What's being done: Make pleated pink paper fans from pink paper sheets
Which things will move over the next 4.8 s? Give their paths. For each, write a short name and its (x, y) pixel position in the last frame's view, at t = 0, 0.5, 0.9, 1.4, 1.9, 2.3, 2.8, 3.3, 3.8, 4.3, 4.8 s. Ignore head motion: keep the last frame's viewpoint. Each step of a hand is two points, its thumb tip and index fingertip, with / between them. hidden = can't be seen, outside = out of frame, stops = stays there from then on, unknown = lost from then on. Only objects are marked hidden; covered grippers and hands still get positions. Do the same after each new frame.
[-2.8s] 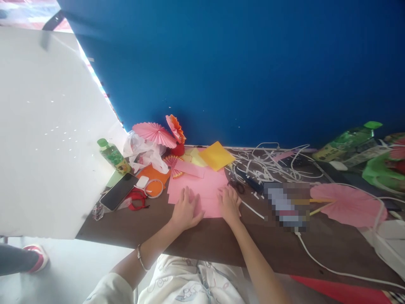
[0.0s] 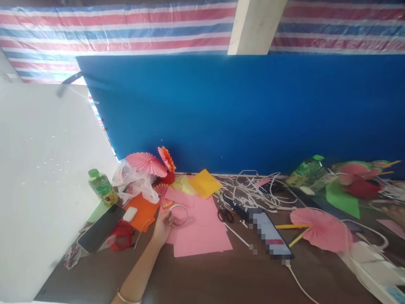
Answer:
white tape roll: (178, 215) (177, 215) (177, 215) (177, 217) (175, 216) (176, 215) (174, 215) (175, 215) (181, 212) (177, 211) (169, 220)
black utility knife: (238, 209) (238, 209) (238, 209) (236, 208) (234, 212) (233, 212) (239, 212) (237, 212) (238, 212) (209, 223) (196, 234)
left hand: (169, 211)/(166, 217) (169, 212)/(166, 217) (170, 212)/(166, 218) (169, 213)/(165, 219) (168, 212)/(165, 218) (170, 212)/(165, 216) (169, 212)/(166, 215) (169, 212)/(166, 214) (175, 209)/(175, 216) (171, 205)/(171, 213) (168, 206)/(162, 217)

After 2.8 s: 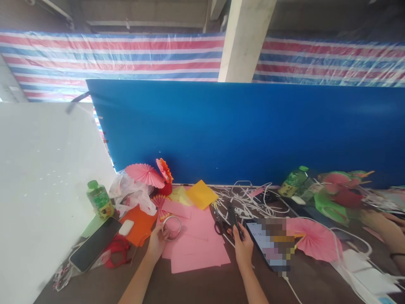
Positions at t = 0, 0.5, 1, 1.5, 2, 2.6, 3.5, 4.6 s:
white tape roll: (171, 226) (172, 227) (179, 223) (175, 222) (167, 232) stops
black utility knife: (235, 223) (234, 223) (233, 222) (205, 234) (191, 246) (187, 246) (186, 245) (184, 242)
left hand: (167, 224)/(163, 227) (166, 224)/(164, 226) (172, 220)/(172, 228) (169, 216)/(168, 225) (166, 217)/(160, 229) stops
right hand: (234, 226)/(237, 221) (233, 227)/(235, 222) (236, 228)/(234, 223) (210, 244)/(209, 231) (197, 255)/(195, 243) (193, 256)/(191, 243) (193, 255)/(189, 241) (192, 250)/(186, 238)

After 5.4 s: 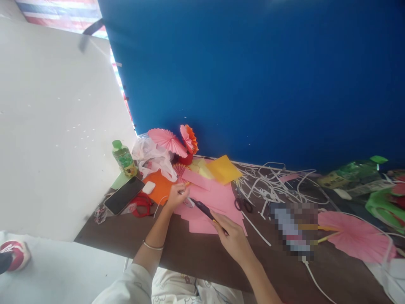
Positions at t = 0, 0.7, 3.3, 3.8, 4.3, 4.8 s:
left hand: (190, 188)/(182, 197) (188, 186)/(179, 194) (184, 185)/(177, 193) (182, 182)/(180, 191) unknown

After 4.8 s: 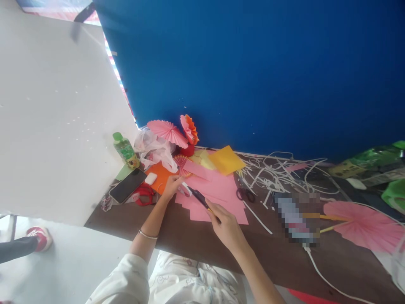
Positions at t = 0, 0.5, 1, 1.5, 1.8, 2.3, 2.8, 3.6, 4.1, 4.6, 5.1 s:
white tape roll: (185, 189) (185, 187) (186, 189) (183, 187) (184, 185) (185, 189) (185, 188) (188, 183) (197, 183) (195, 181) (188, 189)
black utility knife: (204, 203) (206, 205) (204, 203) (203, 204) (205, 201) (205, 201) (204, 202) (238, 200) (239, 208) (236, 209) (228, 211)
left hand: (186, 176)/(184, 186) (184, 173)/(181, 183) (189, 175)/(179, 184) (184, 174)/(179, 183) (185, 173)/(178, 182) (188, 178)/(178, 185) (186, 178)/(179, 185) (184, 172)/(183, 178) (191, 173)/(196, 171) (188, 170)/(191, 168) (187, 176)/(181, 185)
right hand: (210, 212)/(204, 199) (212, 214)/(206, 201) (209, 211)/(204, 198) (209, 213)/(203, 201) (210, 210)/(205, 198) (211, 209)/(204, 197) (210, 210)/(203, 198) (240, 209)/(243, 197) (241, 216)/(243, 204) (238, 217)/(239, 206) (231, 219)/(230, 206)

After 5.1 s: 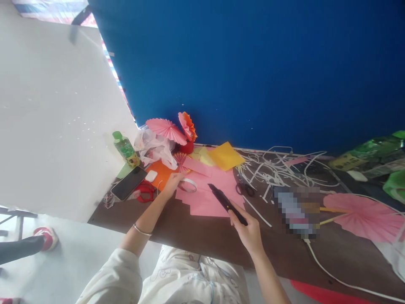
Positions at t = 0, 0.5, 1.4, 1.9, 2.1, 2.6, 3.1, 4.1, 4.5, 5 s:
black utility knife: (227, 204) (211, 205) (208, 204) (208, 202) (207, 203) (207, 202) (205, 201) (206, 205) stops
left hand: (186, 172)/(181, 181) (189, 179)/(176, 184) (183, 178)/(175, 183) (183, 178)/(175, 182) (182, 178)/(175, 182) (183, 173)/(179, 180) (187, 179)/(178, 182) (179, 183)/(173, 191) stops
right hand: (230, 212)/(229, 200) (217, 212)/(212, 202) (215, 211)/(210, 200) (216, 211)/(209, 201) (215, 212)/(208, 201) (214, 211)/(207, 200) (212, 211)/(205, 198) (209, 213)/(209, 202) (208, 213)/(208, 203) (207, 216)/(206, 205)

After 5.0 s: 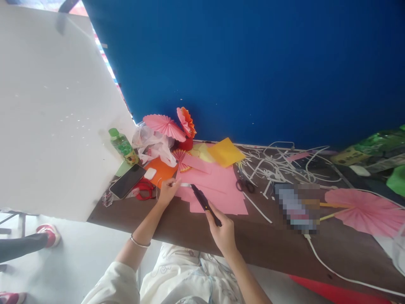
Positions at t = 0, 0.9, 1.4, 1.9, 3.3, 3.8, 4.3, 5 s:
white tape roll: (185, 186) (199, 181) (208, 181) (205, 178) (207, 182) (209, 182) (205, 174) (193, 173)
black utility knife: (205, 203) (251, 180) (261, 187) (261, 187) (261, 187) (261, 187) (261, 187) hidden
left hand: (180, 179)/(174, 188) (198, 171)/(198, 169) (203, 168)/(206, 164) (204, 167)/(208, 164) (205, 171)/(205, 166) (207, 171)/(205, 167) (203, 174)/(208, 164) (204, 181)/(207, 178)
right hand: (207, 214)/(206, 203) (246, 189)/(244, 182) (214, 194)/(211, 190) (214, 195)/(203, 190) (214, 193)/(210, 193) (213, 195)/(209, 195) (224, 185)/(224, 188) (246, 190)/(245, 193)

